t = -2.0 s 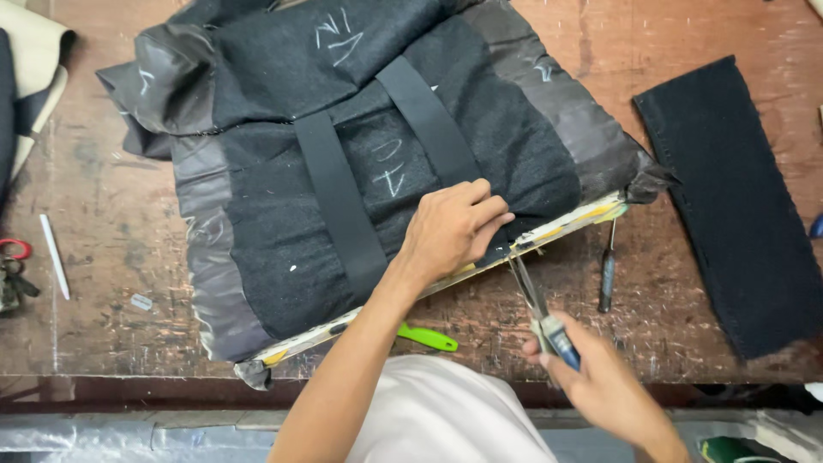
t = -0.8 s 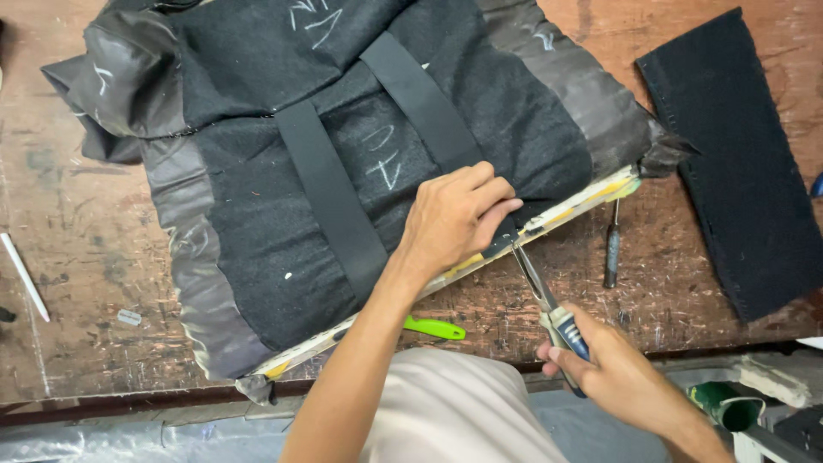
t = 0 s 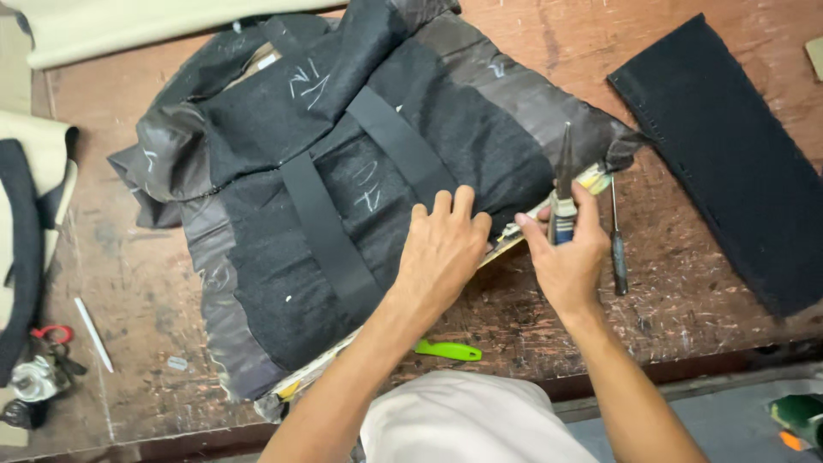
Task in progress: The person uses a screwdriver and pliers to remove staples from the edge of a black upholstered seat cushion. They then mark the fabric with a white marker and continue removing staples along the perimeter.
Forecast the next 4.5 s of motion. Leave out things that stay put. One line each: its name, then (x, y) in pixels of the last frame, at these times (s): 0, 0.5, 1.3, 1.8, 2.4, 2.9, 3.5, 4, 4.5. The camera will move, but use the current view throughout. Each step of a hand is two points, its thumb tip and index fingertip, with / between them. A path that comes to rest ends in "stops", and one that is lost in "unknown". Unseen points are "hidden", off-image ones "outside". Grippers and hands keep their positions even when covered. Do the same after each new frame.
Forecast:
black upholstered seat cushion: (370, 195) (357, 187) (335, 160) (332, 148) (349, 129) (344, 126) (344, 120) stops
needle-nose pliers: (563, 206) (479, 198) (423, 174) (412, 164) (420, 172) (410, 160) (412, 155) stops
left hand: (483, 242)/(474, 229) (415, 222)/(394, 224) (382, 202)/(379, 198) (363, 192)/(364, 185) (392, 161)/(390, 160) stops
right hand: (519, 215)/(559, 181) (453, 205)/(475, 181) (405, 179)/(421, 162) (398, 168)/(412, 152) (405, 183)/(410, 171) (395, 167)/(400, 155) (395, 162)/(401, 151) stops

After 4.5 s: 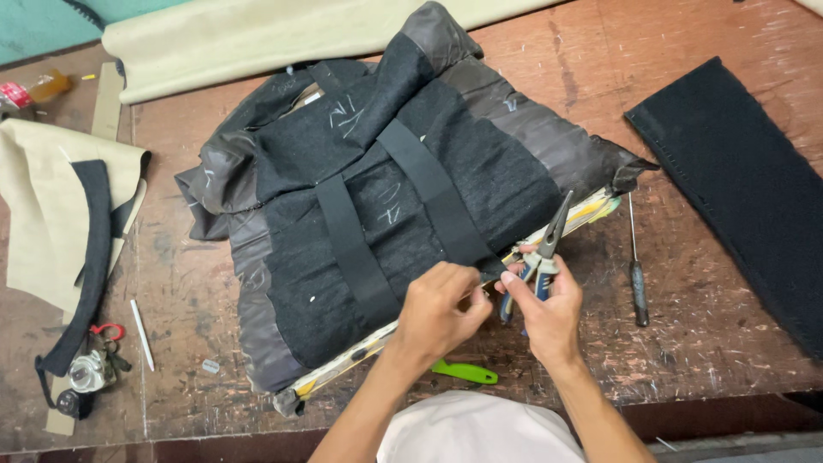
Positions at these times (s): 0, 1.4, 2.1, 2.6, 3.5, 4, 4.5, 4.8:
black upholstered seat cushion: (390, 208) (400, 200) (422, 204) (431, 213) (441, 209) (433, 207) (432, 189) (429, 196)
needle-nose pliers: (541, 260) (541, 270) (547, 306) (564, 273) (573, 287) (564, 261) (557, 239) (554, 252)
left hand: (482, 291)/(478, 284) (499, 241)/(501, 232) (516, 248)/(517, 239) (516, 246)/(520, 241) (527, 241)/(529, 233) (528, 236)/(526, 228) (521, 220)/(520, 213) (512, 224)/(512, 218)
right hand: (505, 277)/(517, 250) (586, 294)/(545, 248) (547, 318)/(531, 313) (609, 293)/(569, 253) (566, 305)/(556, 288) (606, 269)/(569, 237) (584, 245)/(573, 226) (562, 260)/(556, 239)

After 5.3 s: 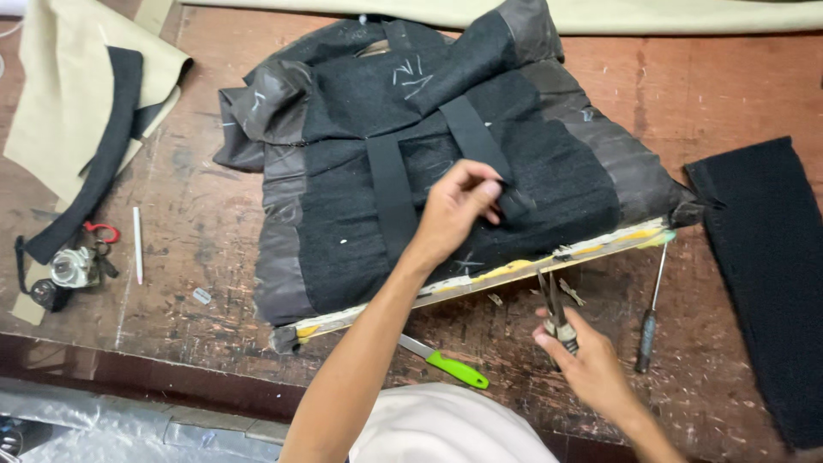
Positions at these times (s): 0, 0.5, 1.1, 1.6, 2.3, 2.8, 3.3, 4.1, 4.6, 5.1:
black upholstered seat cushion: (440, 176) (430, 187) (419, 199) (405, 205) (392, 185) (394, 171) (401, 147) (472, 80) stops
needle-nose pliers: (559, 327) (539, 366) (545, 359) (535, 365) (428, 153) stops
white marker pencil: (138, 244) (138, 244) (138, 244) (138, 244) (138, 244) (138, 244) (138, 244) (138, 244) (138, 244) (55, 162)
left hand: (495, 188)/(498, 181) (474, 185)/(428, 131) (474, 185)/(467, 167) (474, 234)/(485, 219) (498, 233)/(510, 199) (490, 245)/(498, 228) (482, 241)/(495, 214) (484, 163)/(479, 137) unknown
right hand: (539, 336)/(540, 314) (524, 370)/(525, 350) (538, 385)/(558, 345) (528, 377)/(555, 347) (506, 269)/(512, 253) (510, 267)/(523, 256) (522, 226)/(536, 219) (318, 110)/(327, 92) (49, 157)/(70, 155) outside/(5, 169)

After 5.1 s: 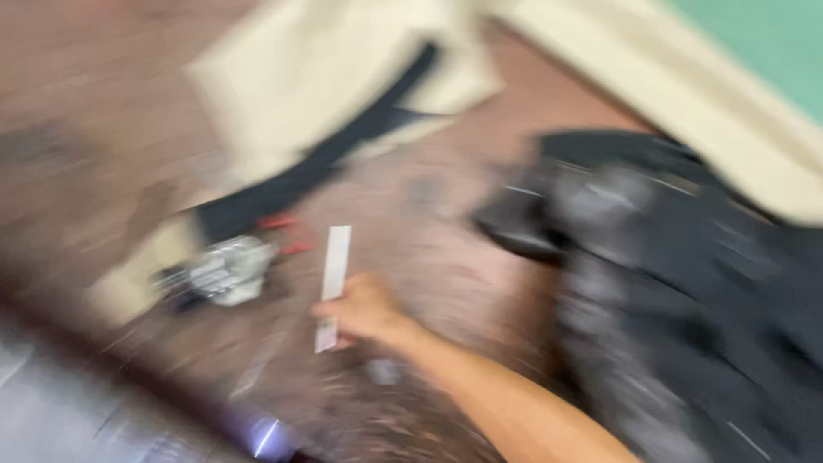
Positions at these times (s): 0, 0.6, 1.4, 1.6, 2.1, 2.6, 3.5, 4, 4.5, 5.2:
black upholstered seat cushion: (701, 302) (750, 352) (793, 308) (794, 300) (786, 298) (784, 289) (775, 306) (756, 301) (733, 288) (764, 295)
white marker pencil: (334, 286) outside (813, 400) (805, 397) outside outside outside outside (806, 423) outside
right hand: (311, 308)/(321, 318) outside outside outside outside outside outside outside outside outside

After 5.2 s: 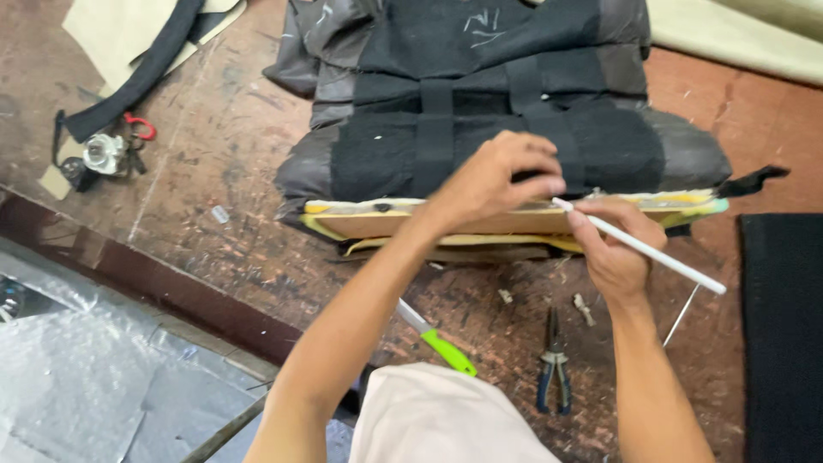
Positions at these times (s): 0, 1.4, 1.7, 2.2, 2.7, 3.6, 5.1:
black upholstered seat cushion: (486, 129) (492, 105) (495, 104) (496, 99) (498, 91) (492, 85) (472, 70)
white marker pencil: (639, 246) (529, 194) (537, 191) (519, 214) (514, 214) (514, 213) (319, 57)
left hand: (553, 183)/(550, 169) (453, 143)/(435, 145) (454, 137)/(435, 140) (456, 119)/(436, 118) (456, 118)/(436, 117) (451, 113)/(432, 112) (260, 45)/(258, 34)
right hand: (578, 213)/(588, 208) (455, 178)/(460, 171) (463, 186)/(466, 179) (455, 184)/(460, 175) (454, 185)/(458, 178) (446, 189)/(451, 181) (413, 132)/(426, 90)

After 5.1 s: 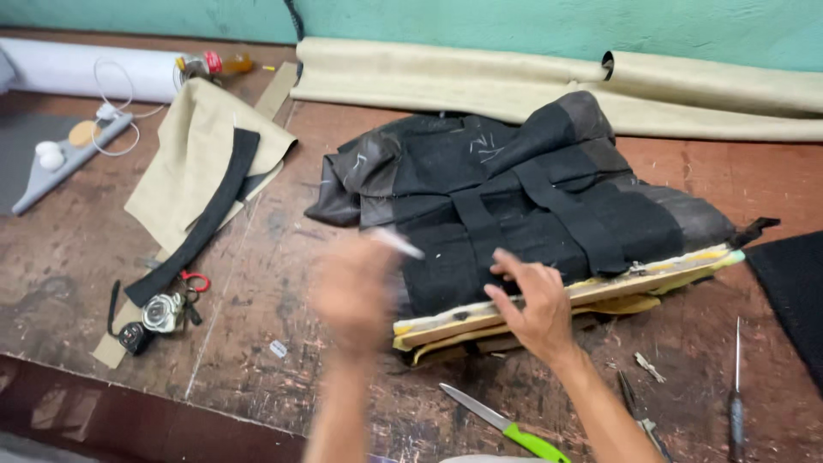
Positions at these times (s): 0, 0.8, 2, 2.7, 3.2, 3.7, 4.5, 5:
black upholstered seat cushion: (514, 225) (502, 216) (482, 199) (522, 192) (542, 202) (547, 234) (541, 227) (539, 196)
needle-nose pliers: (644, 423) (644, 423) (644, 423) (628, 378) (684, 403) (694, 385) (688, 379) (650, 329)
white marker pencil: (392, 242) (209, 299) stops
left hand: (378, 261)/(378, 254) (364, 224)/(358, 214) (350, 228)/(343, 219) (595, 193)/(579, 180) (644, 242)/(634, 233) (665, 286)/(648, 280) (653, 273)/(635, 267) (645, 236)/(631, 229)
right hand: (493, 291)/(498, 258) (488, 297)/(489, 279) (540, 307)/(542, 289) (609, 398)/(638, 363) (684, 420)/(661, 391) (712, 411)/(682, 386) (686, 380)/(659, 372) (631, 330)/(631, 310)

